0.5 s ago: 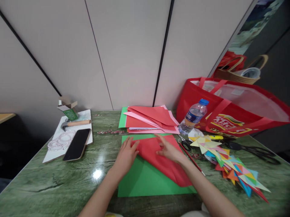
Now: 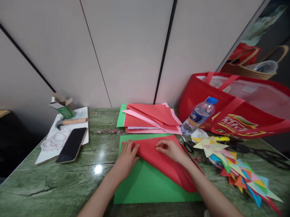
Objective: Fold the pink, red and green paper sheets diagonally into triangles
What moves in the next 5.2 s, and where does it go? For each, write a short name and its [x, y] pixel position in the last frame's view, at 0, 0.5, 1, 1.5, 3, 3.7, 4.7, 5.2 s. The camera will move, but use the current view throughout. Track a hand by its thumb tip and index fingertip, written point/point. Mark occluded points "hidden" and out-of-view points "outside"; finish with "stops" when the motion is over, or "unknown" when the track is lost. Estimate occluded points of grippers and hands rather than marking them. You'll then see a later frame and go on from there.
red paper sheet: [162, 160] [158, 146] [157, 141] stops
left hand: [135, 156]/[140, 147] [134, 157]/[140, 147] [134, 161]/[139, 148] [134, 162]/[139, 149] [133, 163]/[138, 147] stops
right hand: [156, 149]/[156, 149] [158, 146]/[156, 143] [159, 145]/[156, 144] [159, 144]/[156, 144] [160, 144]/[157, 142] [160, 144]/[158, 142] [160, 143]/[157, 141] [160, 143]/[158, 139]

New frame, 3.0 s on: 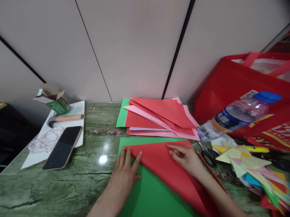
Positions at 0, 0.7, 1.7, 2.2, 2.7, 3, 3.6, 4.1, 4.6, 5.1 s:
left hand: [134, 173]/[141, 154] [134, 175]/[139, 153] [133, 175]/[138, 153] [132, 173]/[139, 152] [132, 174]/[137, 154] [132, 174]/[137, 154] [132, 174]/[137, 154] [138, 180]/[138, 154] [164, 213]/[161, 167] outside
right hand: [169, 151]/[165, 147] [170, 152]/[166, 147] [170, 152]/[165, 147] [170, 151]/[166, 144] [171, 151]/[166, 145] [171, 152]/[166, 144] [171, 152]/[166, 145] [171, 155]/[167, 147] [172, 159]/[170, 156] [167, 156]/[168, 153]

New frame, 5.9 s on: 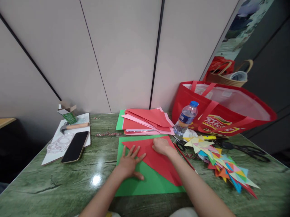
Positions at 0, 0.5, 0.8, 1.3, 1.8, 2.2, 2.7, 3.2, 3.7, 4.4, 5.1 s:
red paper sheet: [157, 157] [157, 157] [157, 156] [157, 156] [155, 157] [153, 154] [159, 152] [156, 105] [150, 117] stops
green paper sheet: [149, 181] [149, 181] [149, 181] [149, 181] [149, 181] [149, 181] [149, 181] [149, 181] [149, 181] [144, 165] [136, 155]
left hand: [145, 180]/[146, 154] [131, 158]/[128, 141] [131, 155]/[123, 141] [133, 155]/[124, 141] outside/[174, 186] [130, 202]/[136, 158] [124, 204]/[137, 163] [122, 205]/[140, 167] [123, 195]/[138, 163] [120, 155]/[124, 149] [117, 148]/[117, 144]
right hand: [155, 145]/[155, 145] [156, 146]/[155, 146] [156, 146]/[156, 147] [156, 146]/[156, 147] [154, 147]/[155, 147] [155, 160]/[152, 145] [161, 167]/[153, 157] [169, 115]/[163, 105] [143, 140]/[142, 135] [136, 187]/[128, 175] [148, 153]/[150, 156]

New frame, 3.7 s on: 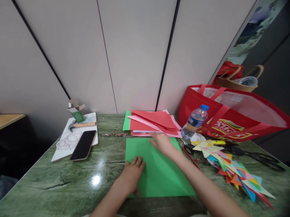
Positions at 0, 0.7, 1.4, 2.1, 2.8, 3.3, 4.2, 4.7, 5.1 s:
green paper sheet: [158, 167] [161, 165] [157, 156] [161, 156] [162, 157] [161, 159] [158, 156] [160, 153] [159, 146]
green paper sheet: hidden hidden [141, 173] [144, 171] [141, 175] [138, 181] [140, 194] [145, 193] [145, 193]
left hand: [133, 195]/[146, 164] [128, 155]/[131, 150] [125, 147]/[125, 143] [128, 145]/[125, 142] [128, 155]/[127, 145] [123, 159]/[126, 151] [120, 168]/[122, 157] [139, 153]/[144, 149] [142, 157]/[145, 153]
right hand: [152, 141]/[150, 135] [146, 189]/[136, 175] [158, 154]/[159, 157] [157, 157]/[158, 159] [156, 155]/[165, 160] [151, 163]/[158, 165] [153, 163]/[158, 163] [160, 157]/[161, 153] [161, 152]/[159, 152]

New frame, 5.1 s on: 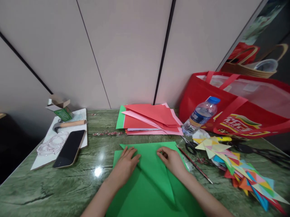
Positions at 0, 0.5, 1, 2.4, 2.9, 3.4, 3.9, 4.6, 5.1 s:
left hand: [137, 161]/[140, 156] [135, 162]/[138, 153] [131, 163]/[136, 152] [129, 165]/[132, 150] stops
right hand: [158, 154]/[156, 154] [159, 150]/[156, 146] stops

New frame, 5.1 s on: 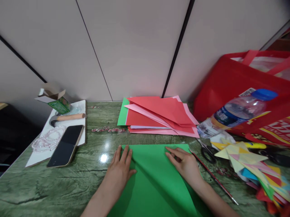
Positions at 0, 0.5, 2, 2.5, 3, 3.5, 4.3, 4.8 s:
green paper sheet: [162, 171] [161, 170] [171, 178] [165, 174] [164, 172] [165, 177] [165, 175] [164, 173]
left hand: [131, 168]/[132, 152] [131, 169]/[132, 152] outside/[175, 197] outside outside/[176, 213] [142, 209]/[143, 169] [143, 186]/[137, 155] outside
right hand: [168, 153]/[164, 148] [168, 153]/[165, 147] [168, 162]/[166, 149] [174, 185]/[165, 149] [178, 189]/[165, 148] stops

